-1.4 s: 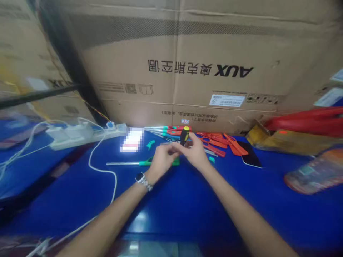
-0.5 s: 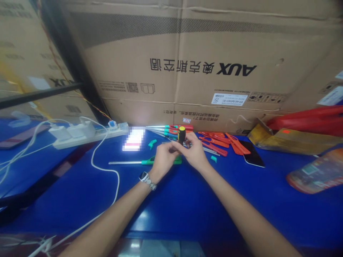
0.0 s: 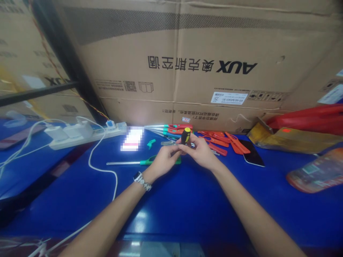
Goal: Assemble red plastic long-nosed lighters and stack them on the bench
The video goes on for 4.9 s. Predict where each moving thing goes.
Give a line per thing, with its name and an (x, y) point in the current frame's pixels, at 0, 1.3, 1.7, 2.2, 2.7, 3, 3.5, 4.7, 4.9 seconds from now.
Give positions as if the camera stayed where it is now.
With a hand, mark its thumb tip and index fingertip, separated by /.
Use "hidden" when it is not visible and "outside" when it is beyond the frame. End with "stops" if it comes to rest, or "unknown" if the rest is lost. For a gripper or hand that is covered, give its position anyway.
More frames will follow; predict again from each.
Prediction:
black and yellow screwdriver: (184, 143) (186, 142) (181, 142) (180, 142) (186, 143) (194, 147) (190, 168) stops
green long-nosed lighter: (148, 162) (150, 161) (148, 162) (148, 162) (148, 163) (149, 162) (160, 157) (174, 128) (169, 127)
left hand: (184, 152)/(187, 155) (177, 164)/(176, 159) (177, 164)/(176, 161) (177, 165)/(176, 161) (177, 165)/(175, 160) (172, 169)/(171, 158) (173, 161)/(177, 153) (172, 132)/(176, 130) (174, 146)/(176, 146)
right hand: (179, 146)/(176, 143) (177, 139)/(185, 138) (177, 146)/(177, 144) (177, 144)/(176, 143) (175, 142)/(183, 142) (183, 139)/(188, 145) (190, 155)/(189, 153) (193, 138)/(189, 130) (190, 150)/(186, 144)

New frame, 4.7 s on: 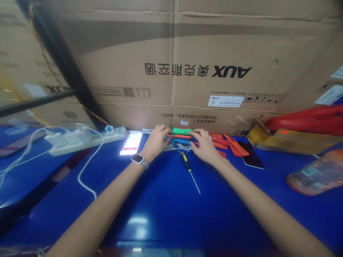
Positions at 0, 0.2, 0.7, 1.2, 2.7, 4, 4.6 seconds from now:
red lighter shell half: hidden hidden hidden hidden (219, 143) (163, 191) (169, 184)
red lighter shell half: hidden hidden hidden hidden (211, 141) (168, 170) (172, 163)
left hand: (171, 136)/(174, 134) (173, 150)/(175, 149) (177, 143)/(181, 142) (182, 140)/(183, 138) (204, 143)/(207, 142) (174, 178)/(162, 180) (170, 163)/(172, 160)
right hand: (192, 141)/(188, 133) (189, 154)/(184, 148) (207, 157)/(203, 153) (217, 151)/(212, 149) (214, 136)/(214, 136) (165, 158)/(162, 153) (183, 168)/(187, 169)

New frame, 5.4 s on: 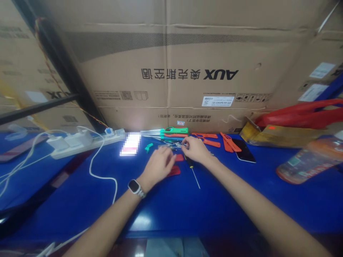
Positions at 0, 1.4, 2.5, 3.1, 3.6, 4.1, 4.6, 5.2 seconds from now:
red lighter shell half: (171, 171) (171, 171) (171, 171) (154, 168) (156, 167) (160, 166) stops
metal nozzle tube with wire: (180, 146) (160, 133) (147, 158) (129, 161) (123, 167) (121, 170) (120, 173) (126, 170)
left hand: (175, 154)/(172, 158) (160, 136)/(166, 130) (156, 162)/(153, 164) (161, 166)/(163, 162) (163, 167)/(162, 168) (164, 165)/(161, 171) (165, 166)/(164, 169) (165, 167)/(168, 166)
right hand: (183, 146)/(183, 146) (182, 138)/(184, 138) (171, 163)/(174, 165) (167, 165)/(171, 167) (174, 166)/(167, 162) (177, 162)/(170, 158) (172, 167)/(171, 168) (175, 166)/(173, 168)

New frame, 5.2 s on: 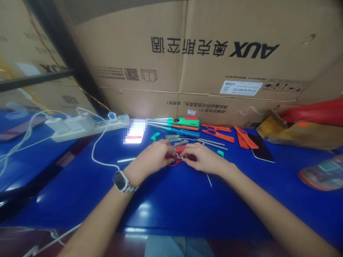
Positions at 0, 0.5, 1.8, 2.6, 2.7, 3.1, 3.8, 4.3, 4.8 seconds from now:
metal nozzle tube with wire: (130, 160) (129, 159) (133, 159) (137, 154) (138, 152) (138, 152) (140, 148) (134, 148) (134, 148)
left hand: (173, 159)/(175, 158) (175, 159)/(174, 161) (174, 160)/(174, 162) (174, 159)/(170, 161) (174, 159)/(170, 162) (171, 159)/(170, 162) (174, 159)/(172, 160) (164, 150)/(164, 152) (171, 156)/(170, 149)
right hand: (184, 159)/(181, 160) (183, 159)/(184, 160) (186, 164)/(183, 167) (185, 165)/(179, 162) (185, 166)/(178, 162) (184, 166)/(179, 164) (184, 165)/(179, 160) (187, 160)/(180, 158) (183, 143)/(181, 143)

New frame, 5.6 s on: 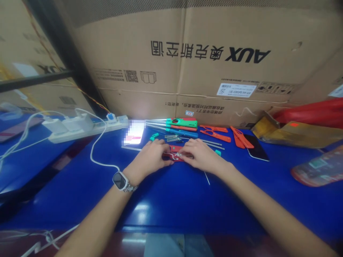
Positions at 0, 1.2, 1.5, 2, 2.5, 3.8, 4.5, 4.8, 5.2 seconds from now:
left hand: (172, 162)/(168, 156) (178, 154)/(174, 154) (180, 157)/(175, 153) (174, 163)/(175, 157) (174, 162)/(174, 156) (174, 162)/(177, 158) (176, 158)/(177, 146) (161, 154)/(164, 149) (162, 151)/(162, 151)
right hand: (180, 157)/(180, 157) (183, 154)/(179, 153) (184, 156)/(181, 156) (183, 159)/(179, 157) (183, 160)/(178, 158) (184, 163)/(177, 159) (189, 158)/(187, 153) (190, 157)/(186, 153) (186, 153)/(187, 154)

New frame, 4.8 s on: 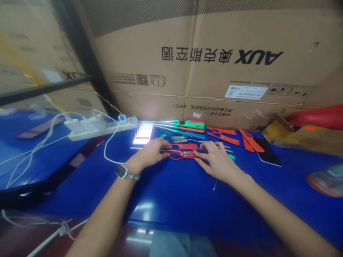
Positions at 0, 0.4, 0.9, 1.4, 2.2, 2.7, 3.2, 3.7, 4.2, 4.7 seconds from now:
red lighter shell half: (181, 155) (179, 154) (175, 157) (175, 157) (175, 157) (175, 157) (175, 157) (175, 157) (175, 157) (193, 153)
metal nozzle tube with wire: (139, 148) (139, 149) (133, 157) (131, 158) (131, 159) (132, 158) (132, 158) (135, 153) (143, 150) (152, 148)
small clear gas tank: (188, 153) (187, 152) hidden hidden hidden hidden hidden hidden hidden (196, 151)
left hand: (169, 154)/(171, 150) (170, 152)/(170, 152) (171, 154)/(169, 154) (168, 156)/(169, 158) (164, 155)/(167, 158) (169, 155)/(169, 156) (170, 155)/(170, 154) (169, 151)/(169, 153) (169, 149)/(170, 152) (191, 150)/(190, 153)
right hand: (197, 158)/(193, 154) (193, 155)/(194, 155) (175, 153)/(175, 155) (176, 155)/(175, 157) (177, 154)/(179, 157) (177, 155)/(179, 157) (177, 155)/(178, 157) (178, 153)/(179, 155) (179, 151)/(179, 153) (230, 151)/(226, 150)

